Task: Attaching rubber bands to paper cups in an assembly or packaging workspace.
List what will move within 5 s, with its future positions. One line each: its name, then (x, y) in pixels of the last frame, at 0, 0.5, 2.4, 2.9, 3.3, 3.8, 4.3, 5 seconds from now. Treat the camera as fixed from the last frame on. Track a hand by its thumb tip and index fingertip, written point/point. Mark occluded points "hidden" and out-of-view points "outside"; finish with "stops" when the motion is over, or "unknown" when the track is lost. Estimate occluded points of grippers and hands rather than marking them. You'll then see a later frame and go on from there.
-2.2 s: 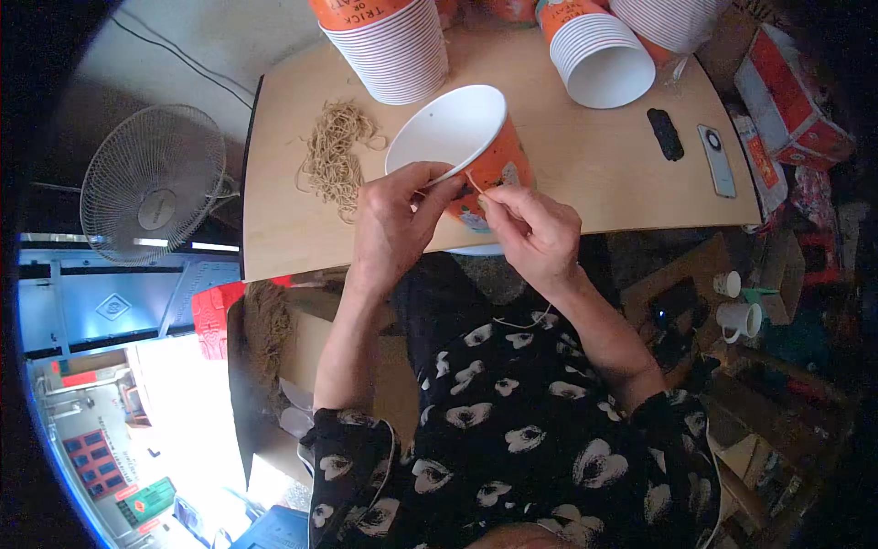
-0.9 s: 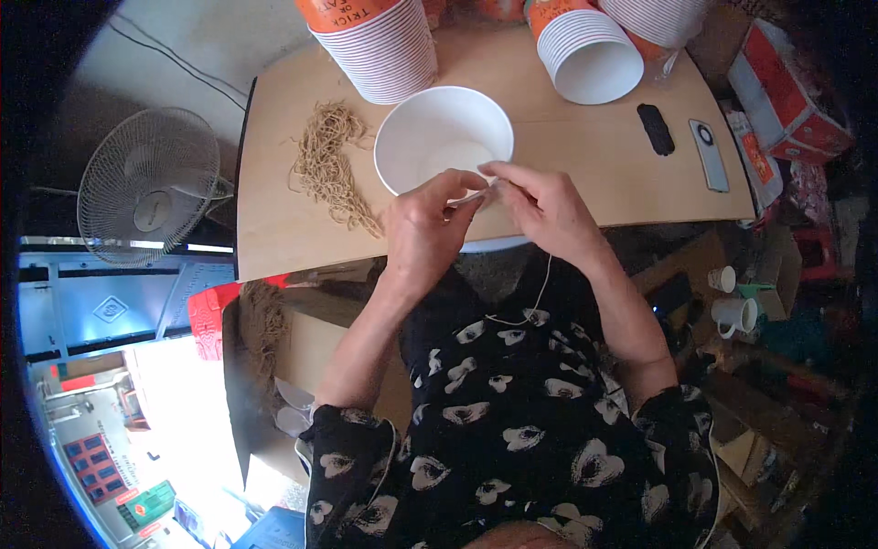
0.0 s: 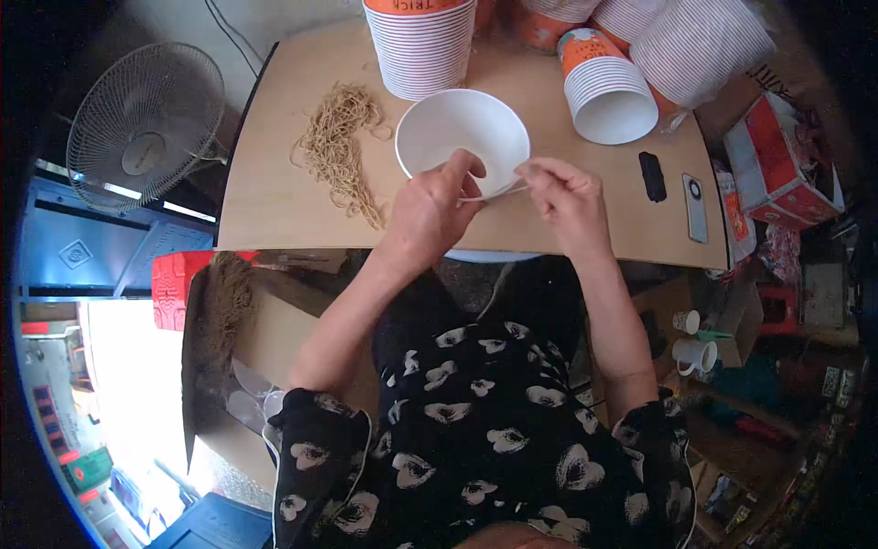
piece of tan twine: (499, 194) (537, 180) (563, 184) (560, 188) (562, 184) (550, 190) stops
left hand: (478, 201)/(475, 174) (526, 163)/(536, 160) (546, 177)/(540, 200) (546, 174)/(543, 202) (545, 189)/(544, 195) (529, 201)/(533, 193) (527, 185)/(531, 189) (531, 197)/(534, 194)
right hand: (530, 170)/(518, 170) (557, 175)/(538, 172) (585, 183)/(575, 193) (587, 183)/(582, 186) (583, 173)/(577, 179) (570, 171)/(562, 178) stops

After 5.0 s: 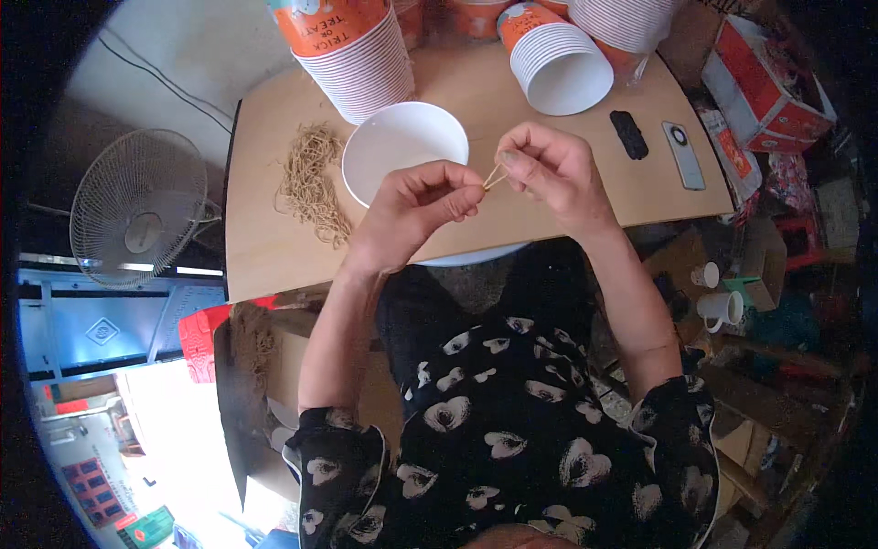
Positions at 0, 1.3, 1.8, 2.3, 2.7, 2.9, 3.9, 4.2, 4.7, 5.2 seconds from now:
piece of tan twine: (492, 178) (488, 173) (484, 169) (485, 172) (483, 172) (478, 175) (471, 174) (475, 172) stops
left hand: (474, 194)/(481, 189) (476, 186)/(477, 174) (473, 184)/(467, 173) (467, 190)/(469, 183) (472, 184)/(466, 172) (474, 182)/(468, 171) (459, 176)/(463, 170) (465, 177)/(470, 173) (474, 175)/(479, 174) (476, 183)/(476, 178)
right hand: (504, 156)/(502, 165) (493, 154)/(487, 164) (493, 151)/(492, 162) (500, 148)/(500, 153) (487, 154)/(485, 165) (484, 160)/(483, 172) (483, 192)/(484, 176) (487, 178)/(491, 172) (491, 176)/(494, 180) (489, 172)/(489, 180)

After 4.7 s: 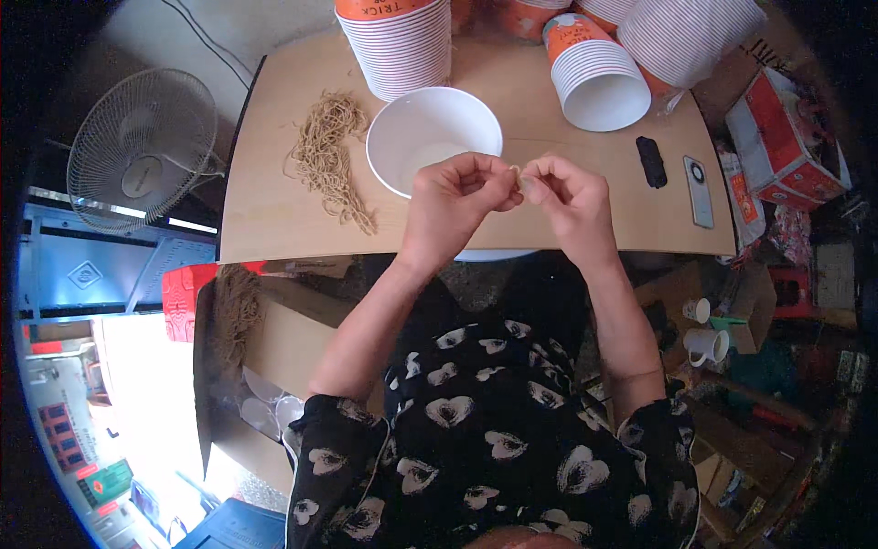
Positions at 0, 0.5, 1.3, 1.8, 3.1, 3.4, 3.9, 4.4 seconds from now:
piece of tan twine: (517, 174) (513, 176) (507, 181) (506, 197) (514, 191) (525, 184) (563, 198) (588, 211)
left hand: (509, 174)/(512, 174) (509, 183)/(508, 178) (501, 186)/(504, 185) (500, 196)/(502, 190) (500, 204)/(503, 175) (500, 198)/(504, 158) (542, 206)/(541, 196) (504, 212)/(511, 200)
right hand: (526, 179)/(527, 183) (524, 174)/(521, 182) (546, 157)/(532, 160) (517, 192)/(507, 189) (526, 184)/(521, 189) (544, 171)/(537, 175) (577, 194)/(575, 187) (669, 217)/(667, 219)

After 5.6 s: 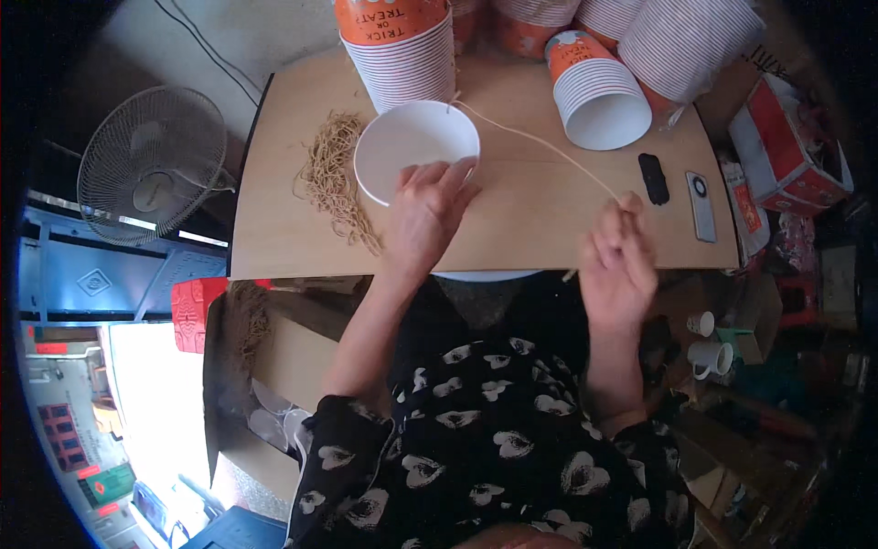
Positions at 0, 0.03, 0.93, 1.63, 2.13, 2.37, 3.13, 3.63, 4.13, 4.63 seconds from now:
orange and white paper bucket: (417, 151) (417, 151) (417, 151) (417, 151) (417, 151) (417, 151) (424, 190) (421, 186) (412, 179) (418, 175)
piece of tan twine: (556, 150) (551, 158) (450, 100) (487, 300) (478, 295) (483, 124) (429, 192) (429, 200) (436, 201) (455, 221)
left hand: (471, 188)/(471, 165) (478, 181)/(477, 157) (504, 321)/(506, 310) (476, 303)/(475, 299) (465, 292)/(463, 289) (403, 235)/(407, 217) (394, 210)/(398, 190) (405, 211)/(408, 194) (419, 212)/(423, 198) (442, 224)/(449, 210)
right hand: (635, 223)/(625, 190) (623, 219)/(614, 187) (492, 295)/(487, 260) (498, 304)/(500, 302) (490, 299)/(490, 297) (546, 197)/(547, 200) (440, 208)/(445, 203) (442, 213)/(447, 209) (442, 213)/(449, 209) (464, 223)/(467, 219)

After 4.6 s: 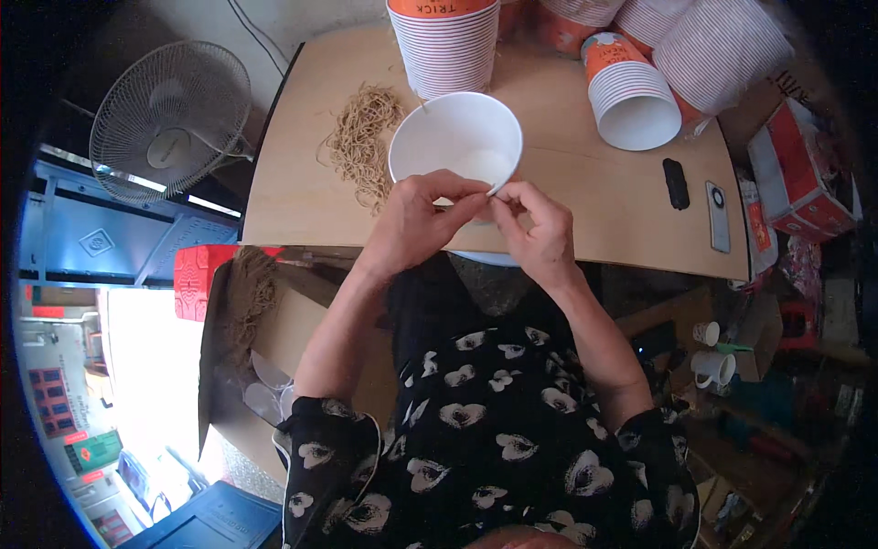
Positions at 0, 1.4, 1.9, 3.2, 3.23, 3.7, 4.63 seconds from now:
piece of tan twine: (491, 198) (469, 166) (481, 163) (501, 164) (501, 164) (494, 163) (493, 164)
left hand: (479, 198)/(486, 186) (467, 158)/(492, 170) (484, 169)/(499, 186) (482, 172)/(485, 175) (482, 172)/(484, 174) (479, 173)/(480, 168) (471, 171)/(470, 169)
right hand: (499, 201)/(502, 198) (528, 138)/(516, 121) (511, 176)/(509, 164) (522, 157)/(513, 165) (522, 157)/(513, 165) (504, 149)/(503, 156) (508, 152)/(503, 149)

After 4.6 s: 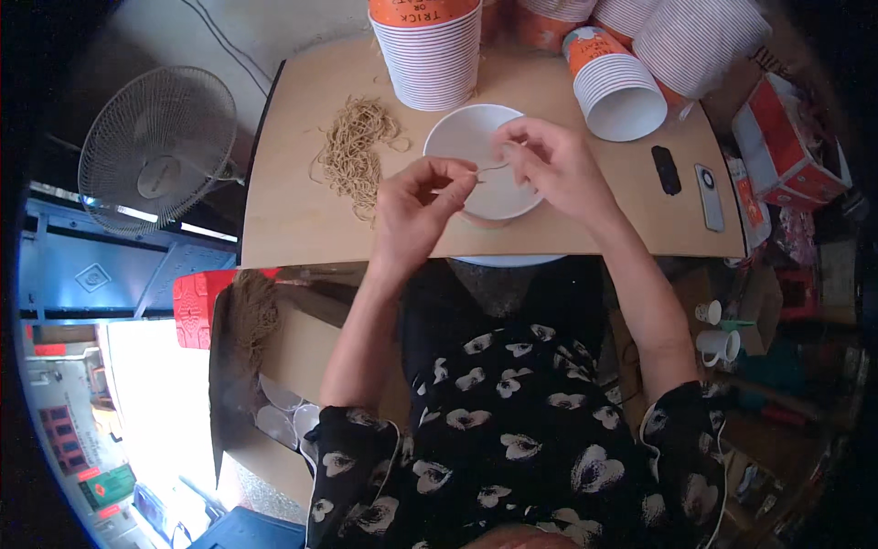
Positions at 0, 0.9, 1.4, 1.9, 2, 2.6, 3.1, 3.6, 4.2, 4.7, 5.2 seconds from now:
piece of tan twine: (490, 169) (495, 175) (499, 179) (500, 185) (499, 187) (497, 188) (501, 186) (499, 182) (505, 181) (513, 193) (567, 166)
left hand: (469, 178)/(467, 175) (479, 184)/(480, 175) (493, 192)/(493, 181) (487, 189)/(492, 184) (487, 190)/(491, 186) (492, 194)/(488, 191) (491, 191)/(484, 186) (486, 189)/(486, 174) (488, 190)/(482, 156) (495, 194)/(491, 187) (465, 225)/(464, 207)
right hand: (504, 155)/(498, 152) (502, 188)/(503, 183) (508, 180)/(503, 182) (510, 166)/(502, 164) (504, 172)/(496, 172) (504, 190)/(505, 190) (518, 171)/(509, 175) (514, 172)/(507, 176) (521, 166)/(515, 168) (525, 195)/(516, 179) (591, 160)/(585, 162)

